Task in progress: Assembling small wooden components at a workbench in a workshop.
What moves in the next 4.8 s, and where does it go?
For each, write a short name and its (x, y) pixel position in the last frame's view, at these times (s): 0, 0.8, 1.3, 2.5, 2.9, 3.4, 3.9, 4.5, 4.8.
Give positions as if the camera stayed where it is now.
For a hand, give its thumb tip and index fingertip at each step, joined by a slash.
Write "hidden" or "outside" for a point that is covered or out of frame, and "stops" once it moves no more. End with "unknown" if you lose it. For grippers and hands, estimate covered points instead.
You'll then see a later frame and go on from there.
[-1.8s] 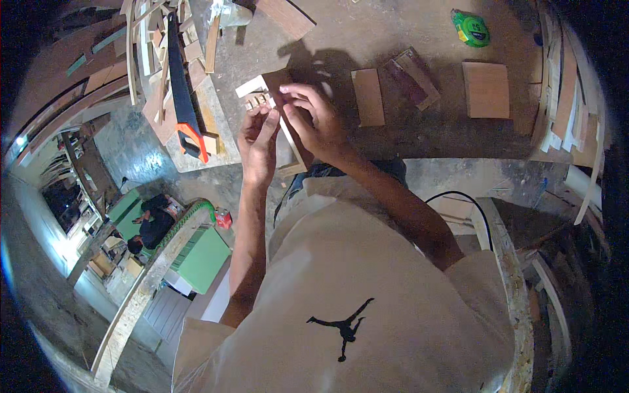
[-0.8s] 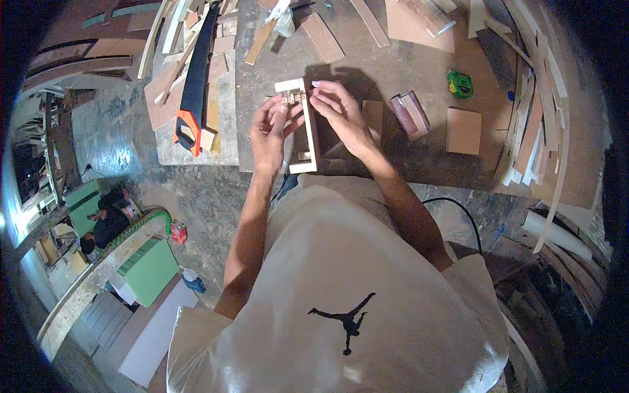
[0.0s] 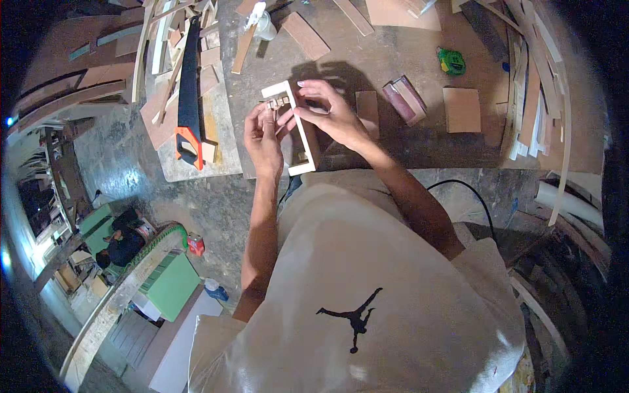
small slatted wooden piece: (278, 101) (277, 102) (276, 103) (284, 101) (284, 101) (286, 101) (286, 102) (283, 100) (264, 103)
left hand: (269, 113)/(268, 103) (268, 114)/(267, 106) (268, 114)/(266, 106) (273, 112)/(273, 102) (274, 112)/(274, 101) (275, 112)/(277, 102) (277, 111)/(277, 101) (272, 112)/(271, 102) (257, 115)/(255, 105)
right hand: (297, 112)/(302, 86) (296, 112)/(300, 87) (295, 112)/(300, 87) (302, 111)/(305, 83) (302, 112)/(304, 83) (302, 111)/(307, 82) (303, 110)/(308, 82) (302, 105)/(306, 76) (305, 67)/(306, 55)

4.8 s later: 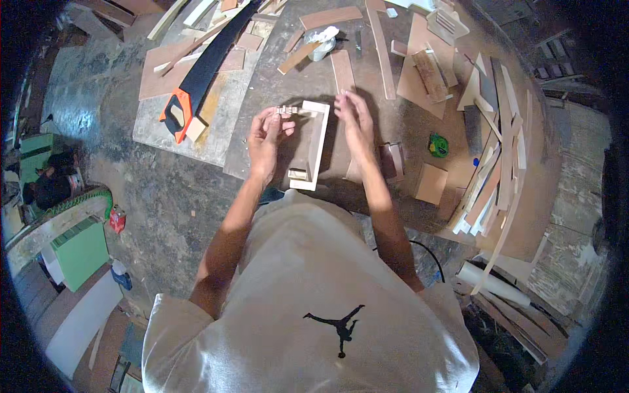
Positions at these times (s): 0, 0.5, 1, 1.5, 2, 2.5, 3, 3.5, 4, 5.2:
small slatted wooden piece: (287, 111) (246, 115) (243, 123) (246, 122) (294, 138) (317, 159) (314, 157) (314, 155) (294, 143) (277, 111)
small rectangular plywood piece: (355, 170) hidden hidden hidden hidden (356, 152) (332, 146) stops
left hand: (276, 118)/(277, 109) (240, 125)/(240, 117) (236, 133)/(237, 125) (238, 133)/(239, 125) (278, 141)/(279, 134) (306, 160)/(310, 152) (302, 158)/(306, 148) (304, 155)/(305, 147) (278, 146)/(278, 134) (263, 122)/(264, 111)
right hand: (341, 101)/(343, 92) (339, 125)/(343, 117) (313, 138)/(331, 117) (320, 132)/(334, 118) (329, 135)/(330, 123) (344, 166)/(369, 144) (334, 161)/(344, 124) (330, 161)/(340, 124) (330, 51)/(338, 35) (334, 45)/(335, 28)

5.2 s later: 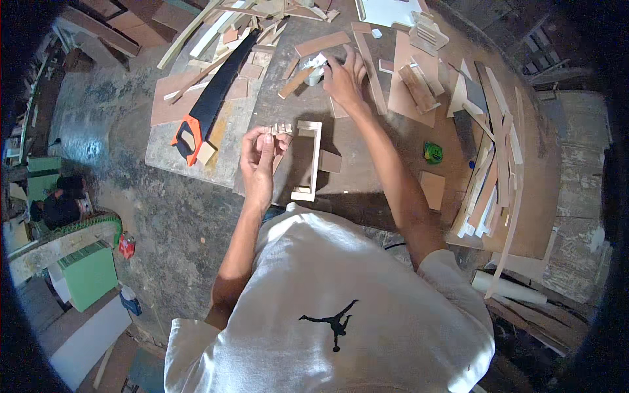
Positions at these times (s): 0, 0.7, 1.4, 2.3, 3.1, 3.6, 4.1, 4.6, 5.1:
small slatted wooden piece: (281, 129) (273, 137) (267, 130) (278, 123) (281, 124) (280, 127) (279, 130) (280, 129) (285, 128)
left hand: (269, 138)/(270, 129) (261, 146)/(262, 138) (256, 143)/(257, 133) (264, 139)/(267, 123) (267, 139)/(270, 123) unknown
right hand: (328, 69)/(327, 54) (332, 74)/(329, 57) (331, 67)/(325, 51) (316, 141)/(295, 121) (327, 147)/(303, 119) (322, 153)/(295, 128) (322, 149)/(299, 123) (323, 148)/(297, 127) (322, 141)/(305, 124)

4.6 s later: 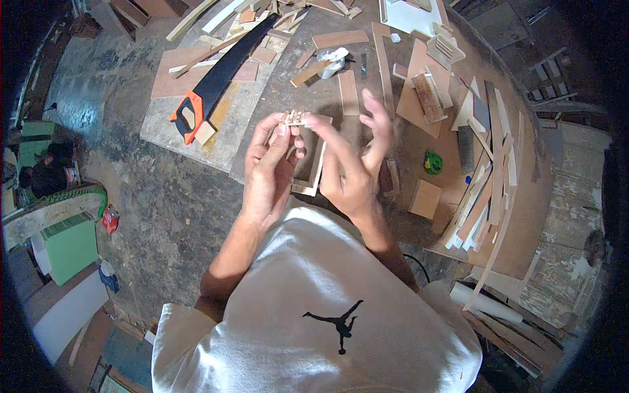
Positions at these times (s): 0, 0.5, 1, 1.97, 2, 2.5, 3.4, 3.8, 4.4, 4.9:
small slatted wooden piece: (296, 119) (300, 118) (300, 118) (300, 124) (300, 124) (304, 123) (302, 121) (285, 122) (288, 121) (310, 128)
left hand: (281, 129)/(286, 115) (286, 131)/(290, 116) (282, 129)/(286, 116) (281, 136)/(281, 121) (282, 136)/(282, 121) (282, 135)/(284, 120) (286, 134)/(290, 117) (274, 135)/(277, 121) (277, 131)/(285, 119) (295, 133)/(297, 126)
right hand: (338, 144)/(318, 119) (338, 137)/(325, 117) (340, 147)/(326, 119) (337, 150)/(322, 127) (338, 149)/(322, 127) (341, 144)/(329, 124) (357, 123)/(352, 100) (339, 76)/(344, 64) (340, 77)/(347, 67) (326, 147)/(343, 123)

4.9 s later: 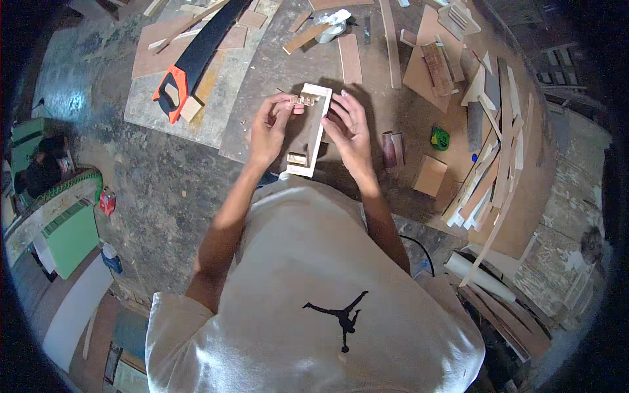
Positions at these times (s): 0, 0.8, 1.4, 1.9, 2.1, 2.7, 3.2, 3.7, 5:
right hand: (324, 122)/(344, 94) (317, 131)/(341, 95) (317, 131)/(339, 95) (316, 131)/(338, 95) (317, 131)/(338, 96) (314, 133)/(332, 100) stops

